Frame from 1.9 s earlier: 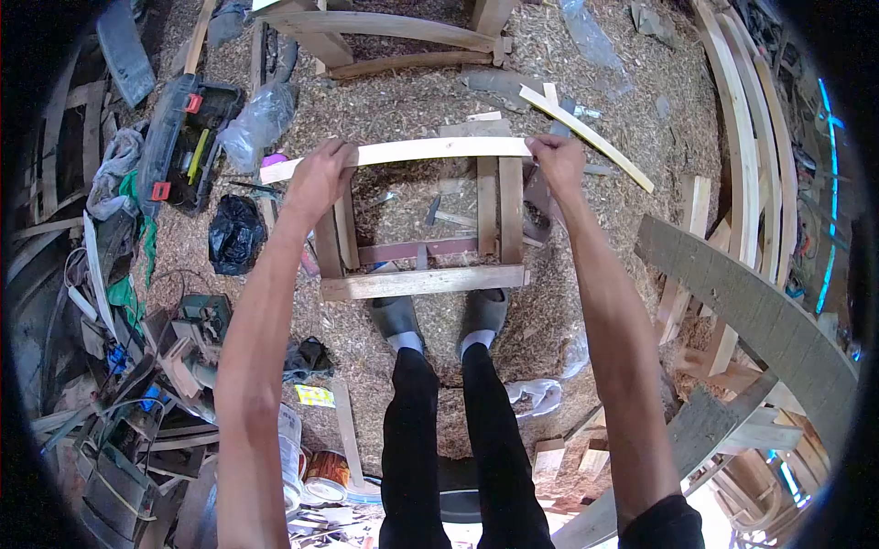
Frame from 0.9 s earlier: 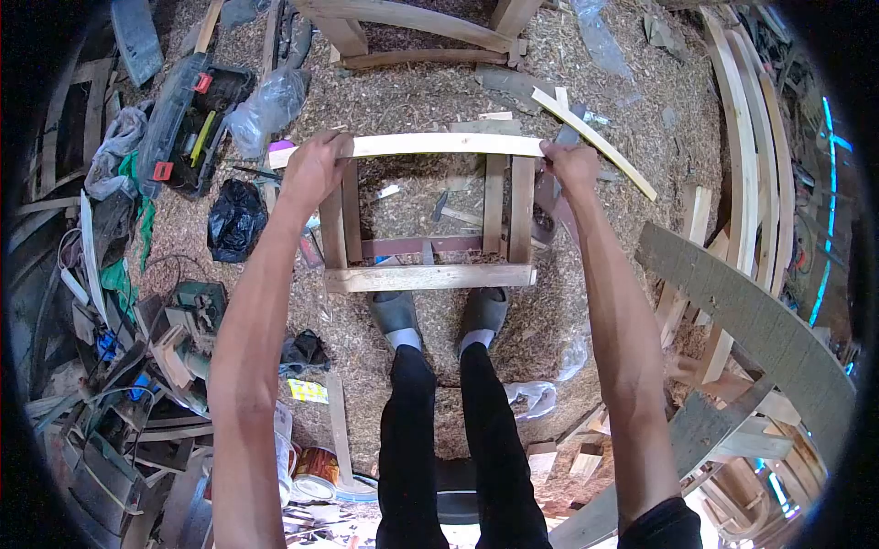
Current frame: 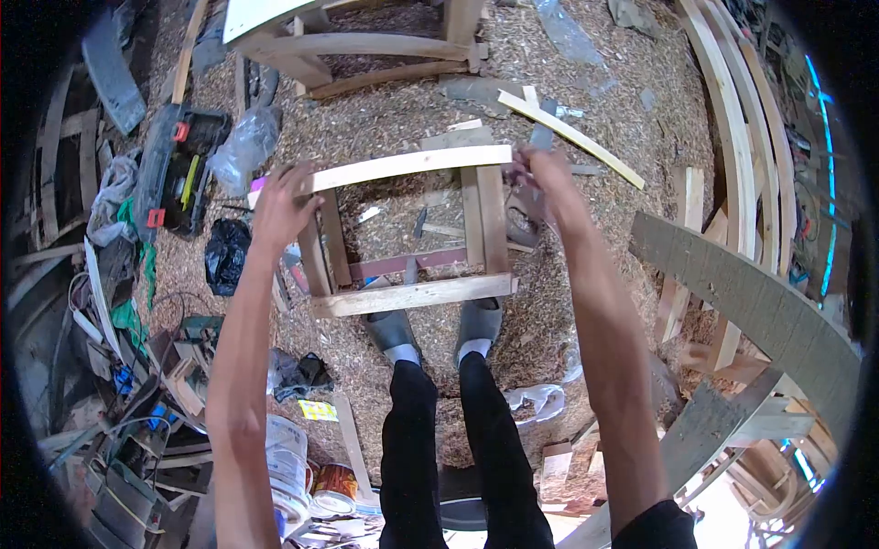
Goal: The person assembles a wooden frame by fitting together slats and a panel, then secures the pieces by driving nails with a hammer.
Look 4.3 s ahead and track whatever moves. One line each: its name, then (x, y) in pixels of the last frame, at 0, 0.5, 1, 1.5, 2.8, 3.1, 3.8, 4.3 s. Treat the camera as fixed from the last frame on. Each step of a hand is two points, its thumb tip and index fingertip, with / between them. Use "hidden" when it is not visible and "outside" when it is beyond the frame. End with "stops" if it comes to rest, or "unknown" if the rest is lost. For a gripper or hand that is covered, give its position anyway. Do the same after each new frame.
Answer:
hammer with wooden handle: (453, 232) (453, 232) (453, 232) (453, 232) (453, 232) (453, 232) (513, 265) (528, 289)
left hand: (315, 197)/(317, 170) (254, 200)/(270, 206) (271, 195)/(274, 192) (271, 196)/(278, 194) (475, 322)/(469, 301) (487, 317)/(476, 295) (507, 314)/(483, 282) (512, 310)/(485, 278)
right hand: (523, 153)/(517, 157) (509, 154)/(512, 148) (507, 154)/(512, 149) (508, 152)/(512, 150) (516, 275)/(514, 254) (511, 268)/(511, 253) (537, 296)/(533, 273) (549, 309)/(550, 293)

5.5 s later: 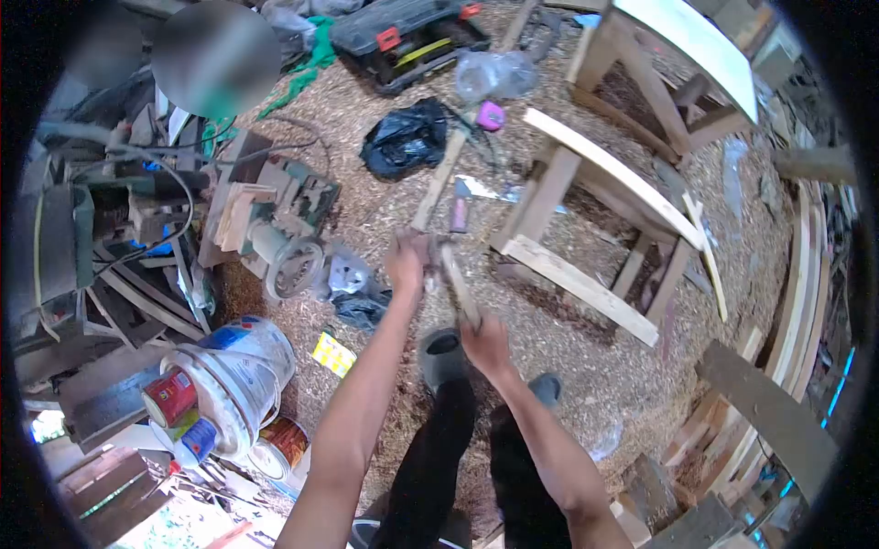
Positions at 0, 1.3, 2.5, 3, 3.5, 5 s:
hammer with wooden handle: (457, 285) (415, 114) (751, 215) (718, 248) (709, 244) (710, 239)
left hand: (407, 233)/(416, 236) (407, 147)/(408, 135) (727, 204)/(723, 201) (704, 223)/(701, 215) (699, 234)/(698, 225) (702, 240)/(702, 229)
right hand: (465, 320)/(470, 310) (415, 146)/(422, 147) (747, 226)/(738, 226) (711, 252)/(704, 263) (701, 248)/(698, 251) (698, 243)/(697, 250)

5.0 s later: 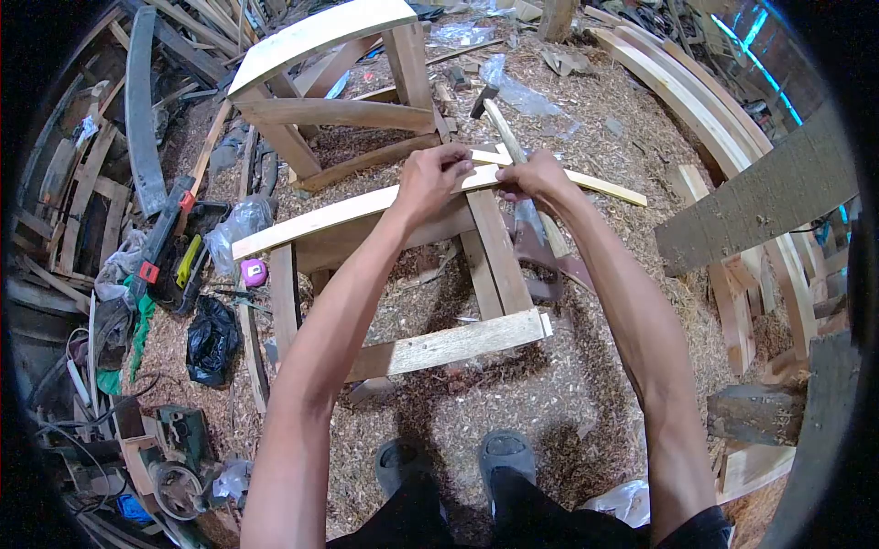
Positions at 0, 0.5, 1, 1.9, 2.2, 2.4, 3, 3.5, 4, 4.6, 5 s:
curved pale wooden slat: (363, 206) (364, 206) (363, 206) (362, 206) (363, 205) (364, 204) (364, 204) (363, 211) (374, 254) (398, 385) (402, 394)
wooden frame with white panel: (398, 281) (398, 281) (398, 281) (398, 281) (398, 281) (398, 281) (398, 281) (395, 285) (404, 303) (414, 356) (413, 361)
hammer with wooden handle: (516, 156) (516, 156) (517, 157) (509, 155) (510, 158) (512, 158) (518, 160) (515, 159) (546, 184) (622, 288) (635, 297)
left hand: (473, 166)/(467, 157) (474, 164)/(463, 161) (468, 162)/(466, 157) (470, 163)/(470, 159) (475, 169)/(469, 162) (474, 169)/(470, 161) (480, 169)/(472, 162) (441, 158)/(437, 152) (469, 185)/(467, 182) (529, 345)/(540, 324) (537, 356)/(547, 332)
right hand: (497, 174)/(508, 182) (499, 175)/(510, 181) (498, 175)/(508, 183) (484, 170)/(501, 178) (484, 170)/(501, 179) (485, 172)/(503, 180) (495, 176)/(503, 179) (494, 180)/(500, 179) (527, 210)/(521, 198) (602, 331)/(592, 312) (603, 338)/(598, 324)

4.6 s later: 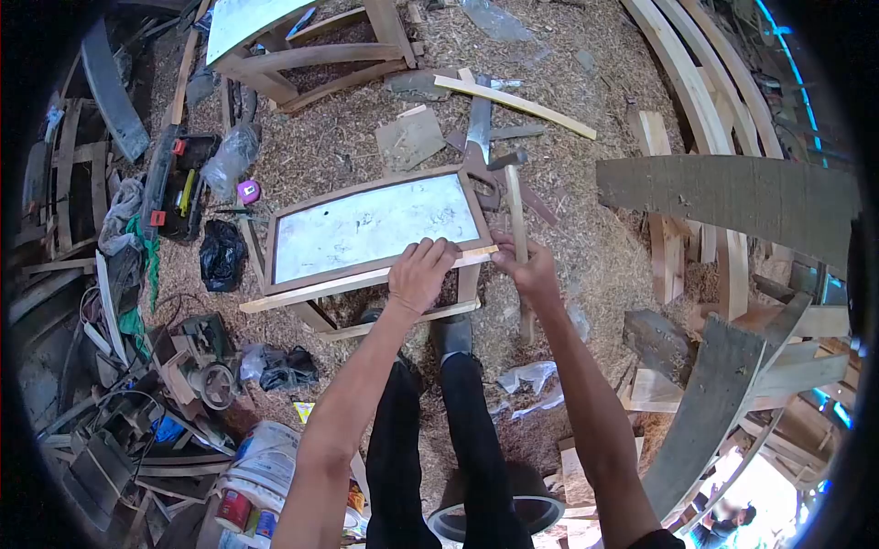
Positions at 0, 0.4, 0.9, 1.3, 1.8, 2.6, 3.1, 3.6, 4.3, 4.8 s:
curved pale wooden slat: (368, 279) (370, 286) (366, 278) (361, 255) (355, 209) (340, 174) (340, 180) (347, 165) (352, 157) (352, 156)
wooden frame with white panel: (378, 258) (377, 263) (375, 259) (374, 247) (375, 233) (378, 219) stops
hammer with wooden handle: (518, 231) (524, 240) (520, 235) (517, 218) (503, 171) (478, 147) (481, 163) (489, 153) (488, 136) (485, 128)
left hand: (444, 262)/(451, 251) (448, 270)/(454, 258) (444, 264)/(451, 253) (437, 236)/(442, 225) (427, 175)/(429, 171) (385, 165)/(386, 156) (379, 190)/(389, 180) (387, 176)/(396, 167) (388, 163)/(395, 152) (387, 162)/(396, 151)
right hand: (496, 258)/(495, 242) (494, 263)/(495, 252) (493, 254)/(495, 244) (486, 230)/(487, 220) (476, 189)/(481, 180) (459, 163)/(463, 160) (459, 175)/(464, 173) (463, 162)/(469, 161) (466, 148)/(472, 141) (466, 144)/(473, 137)

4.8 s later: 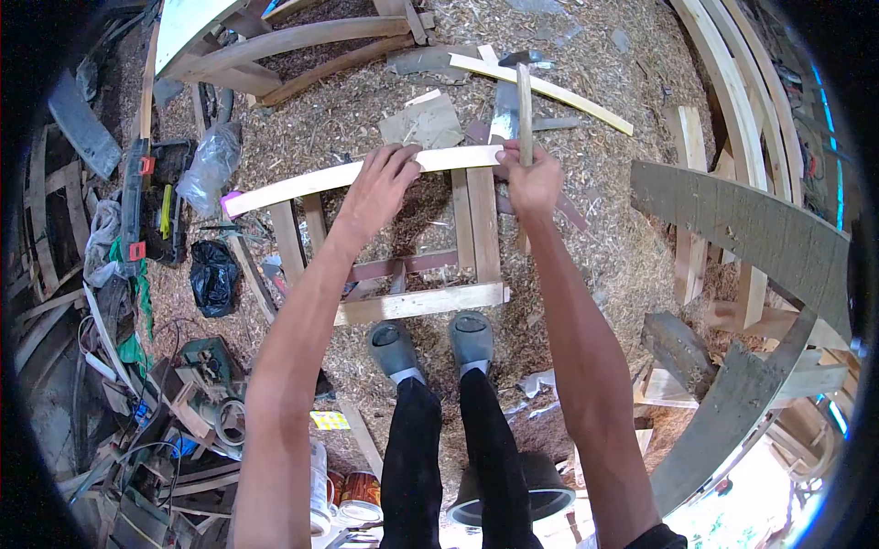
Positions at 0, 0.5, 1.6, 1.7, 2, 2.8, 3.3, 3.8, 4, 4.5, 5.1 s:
curved pale wooden slat: (357, 173) (358, 171) (361, 181) (366, 175) (370, 171) (372, 173) (373, 174) (371, 171) (369, 174) (377, 176) (368, 173)
left hand: (402, 181)/(415, 167) (399, 181)/(413, 167) (419, 178)/(429, 163) (444, 169)/(453, 157) (452, 164)/(460, 151) (445, 180)/(467, 161) (456, 176)/(467, 162) (456, 173)/(464, 158) (459, 173)/(466, 162) (473, 154)/(469, 148) (485, 153)/(484, 141)

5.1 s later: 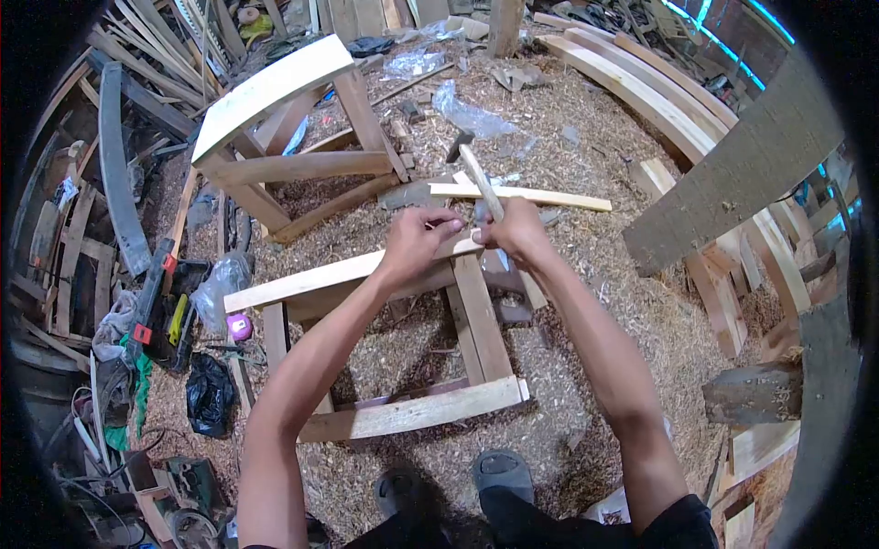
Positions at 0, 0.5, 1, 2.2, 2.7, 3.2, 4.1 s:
hammer with wooden handle: (492, 200) (494, 205) (494, 204) (525, 257) (515, 262) (512, 265) (512, 258)
right hand: (475, 238)/(488, 228) (481, 238)/(492, 228) (475, 240)/(490, 228) (540, 287)/(539, 267) (534, 289)/(522, 251) (534, 284)/(523, 243) (538, 284)/(525, 242)

